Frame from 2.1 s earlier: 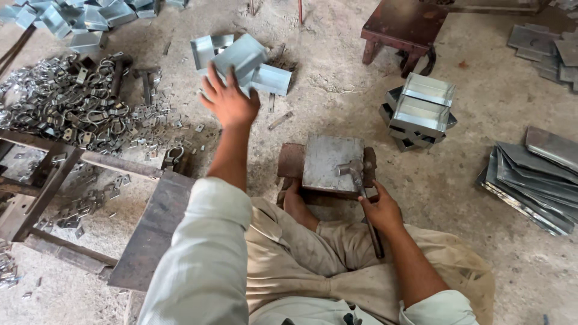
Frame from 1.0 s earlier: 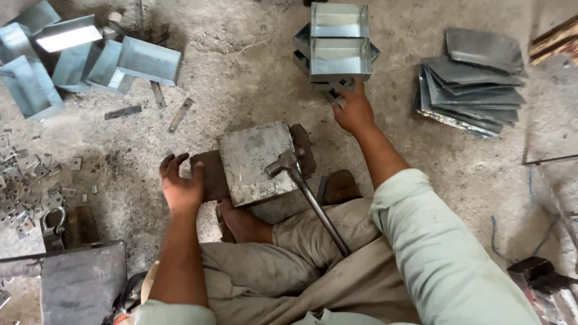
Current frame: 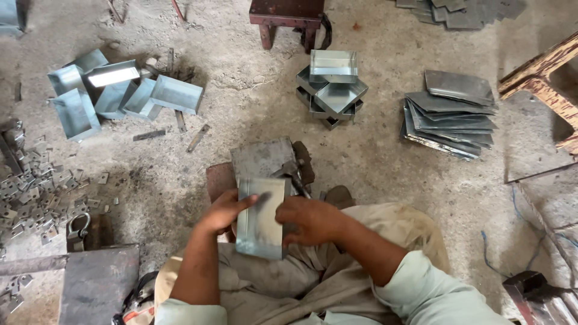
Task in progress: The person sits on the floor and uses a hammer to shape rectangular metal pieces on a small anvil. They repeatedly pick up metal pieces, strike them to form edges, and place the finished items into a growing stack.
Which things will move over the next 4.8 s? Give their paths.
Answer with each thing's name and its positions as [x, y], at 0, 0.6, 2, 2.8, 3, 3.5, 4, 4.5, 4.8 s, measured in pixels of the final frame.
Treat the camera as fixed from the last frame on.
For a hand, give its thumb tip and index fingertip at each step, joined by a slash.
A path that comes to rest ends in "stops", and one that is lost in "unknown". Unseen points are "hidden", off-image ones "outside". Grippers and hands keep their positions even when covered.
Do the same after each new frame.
ball-peen hammer: [300, 185] [310, 180] [346, 149] [259, 139] [263, 147] [338, 158] [315, 165] [315, 167] [310, 168]
galvanized metal tray: [262, 217] [233, 186] [272, 167] [278, 159] [276, 161] [247, 173] stops
left hand: [251, 193]/[252, 194] [247, 181]/[253, 163] [255, 173]/[250, 159] [262, 164]/[253, 156] [261, 165]/[252, 157] [260, 170]/[265, 156] [258, 174]/[267, 162] [255, 174]/[262, 163] [254, 173]/[261, 162]
right hand: [288, 239]/[280, 216] [309, 183]/[317, 166] [350, 164]/[359, 146] [284, 160]/[285, 138] [280, 162]/[282, 146] [334, 171]/[344, 148] [319, 177]/[322, 160] [310, 176]/[313, 156] [305, 177]/[308, 158]

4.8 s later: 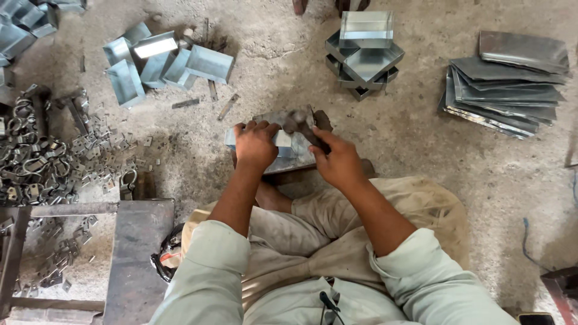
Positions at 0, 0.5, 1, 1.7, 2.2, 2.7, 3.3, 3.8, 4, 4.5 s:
ball-peen hammer: [309, 134] [321, 144] [322, 138] [449, 155] [294, 135] [325, 147] [340, 149] [309, 149] [329, 143] [350, 154]
galvanized metal tray: [259, 144] [266, 150] [264, 150] [266, 128] [263, 126] [272, 131] [273, 143] [271, 143] [273, 140] [282, 159]
left hand: [269, 142]/[277, 131] [273, 143]/[264, 124] [276, 178]/[261, 121] [287, 157]/[239, 115] [286, 153]/[238, 115] [285, 160]/[245, 117] [284, 168]/[255, 126] [282, 170]/[256, 125] [283, 169]/[256, 126] [261, 169]/[272, 121]
right hand: [312, 146]/[316, 126] [320, 155]/[324, 136] [323, 146]/[328, 129] [378, 154]/[380, 143] [308, 151]/[308, 130] [321, 160]/[327, 142] [337, 159]/[343, 141] [315, 160]/[312, 140] [331, 154]/[335, 136] [342, 149]/[351, 138]

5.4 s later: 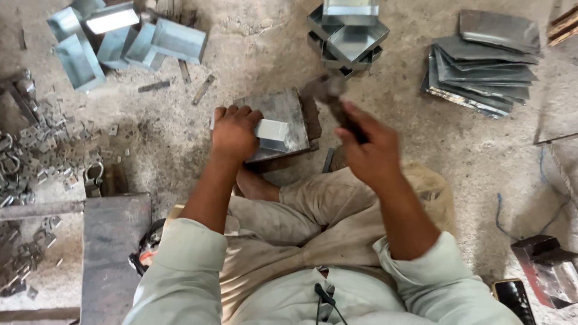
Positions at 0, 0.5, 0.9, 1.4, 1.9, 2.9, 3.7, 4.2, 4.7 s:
ball-peen hammer: [340, 113] [311, 129] [307, 127] [313, 131] [315, 131] [287, 154] [293, 131] [317, 152] [314, 151]
galvanized metal tray: [256, 132] [254, 133] [252, 128] [254, 137] [266, 133] [266, 115] [264, 110] [267, 123] [258, 122]
left hand: [251, 130]/[259, 120] [250, 130]/[259, 121] [251, 129]/[259, 120] [246, 130]/[255, 118] [277, 162]/[255, 111] [281, 150]/[228, 102] [277, 145]/[227, 102] [271, 153]/[241, 109] [265, 151]/[240, 117]
right hand: [340, 131]/[350, 106] [315, 141]/[318, 116] [311, 138]/[312, 114] [315, 143]/[318, 122] [318, 143]/[321, 123] [308, 156]/[307, 135] [308, 143]/[313, 119] [319, 148]/[323, 138] [313, 149]/[318, 130]

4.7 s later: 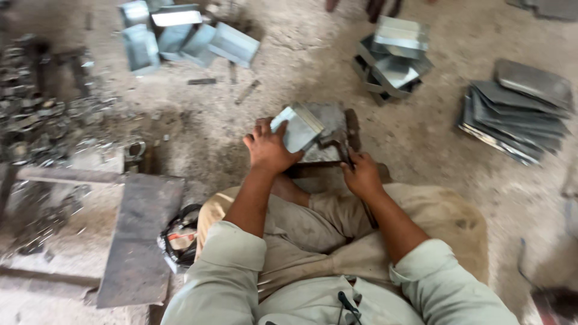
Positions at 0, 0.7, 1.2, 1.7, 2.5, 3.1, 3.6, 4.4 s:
ball-peen hammer: [348, 162] [343, 163] [337, 167] [337, 167] [337, 167] [351, 164] [380, 162] [392, 118]
galvanized metal tray: [294, 128] [173, 44] [190, 41] stops
galvanized metal tray: [401, 37] [401, 37] [401, 37] [401, 37] [360, 72] [297, 138] [294, 137] [300, 141]
left hand: [302, 154]/[284, 120] [256, 102]/[234, 81] [267, 135]/[255, 120] [266, 120]/[256, 106] [269, 113]/[263, 103] [282, 134]/[280, 121] [293, 138]/[297, 123] [296, 139]/[302, 129]
right hand: [342, 163]/[349, 146] [345, 150]/[355, 135] [365, 125]/[371, 113] [389, 83]/[395, 75] [378, 87]/[388, 84] [345, 163]/[358, 148] [365, 166]/[369, 164] [395, 141]/[395, 148]

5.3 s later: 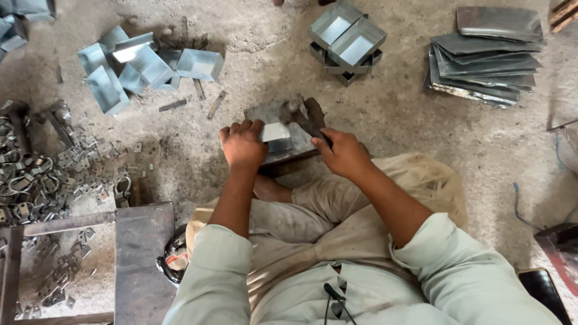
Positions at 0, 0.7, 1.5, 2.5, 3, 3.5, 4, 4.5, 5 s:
ball-peen hammer: [309, 126] [320, 136] [307, 97] [326, 110] [297, 124] [333, 133] [334, 125] [335, 124] [290, 141]
galvanized metal tray: [259, 137] [262, 134] [263, 130] [265, 112] [254, 154] [249, 136] [263, 135] [266, 132] [250, 113]
left hand: [258, 141]/[260, 128] [268, 133]/[251, 113] [280, 155]/[248, 110] [279, 140]/[238, 103] [257, 142]/[261, 148] [270, 135]/[235, 116] [259, 146]/[225, 117] [255, 140]/[228, 133] [243, 126]/[206, 122]
right hand: [315, 138]/[320, 138] [323, 147]/[330, 142] [314, 113]/[318, 97] [334, 128]/[338, 106] [311, 133]/[313, 120] [330, 132]/[331, 140] [329, 128]/[329, 133] [328, 130]/[327, 131] [298, 155]/[297, 134]

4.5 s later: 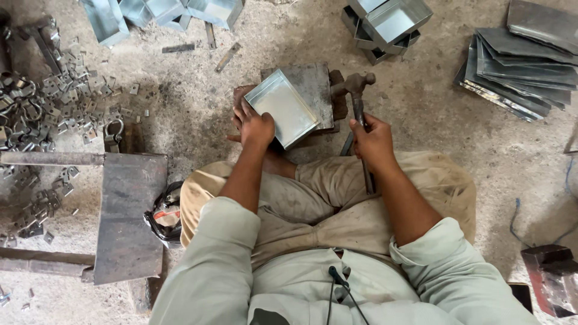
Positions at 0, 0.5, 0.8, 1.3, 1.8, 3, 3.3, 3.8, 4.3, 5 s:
ball-peen hammer: [360, 116] [315, 127] [309, 129] [340, 119] [355, 118] [340, 118] [365, 114] [366, 115] [396, 99] [431, 85]
galvanized metal tray: [281, 109] [269, 85] [267, 84] [277, 91] [295, 102] [276, 132] [287, 112] [278, 132] [276, 113] [280, 114]
left hand: [268, 115]/[241, 103] [258, 98]/[220, 87] [258, 100]/[222, 89] [265, 100]/[231, 96] [287, 133]/[303, 74] [284, 127]/[263, 104] [298, 123]/[270, 89] [266, 134]/[253, 98] [277, 112]/[284, 100] [280, 115]/[288, 103]
right hand: [350, 120]/[349, 121] [318, 143]/[322, 121] [312, 148]/[315, 130] [339, 135]/[346, 120] [352, 133]/[357, 123] [344, 133]/[350, 120] [361, 120]/[363, 115] [363, 121]/[365, 116] [389, 124]/[420, 98] [395, 125]/[417, 108]

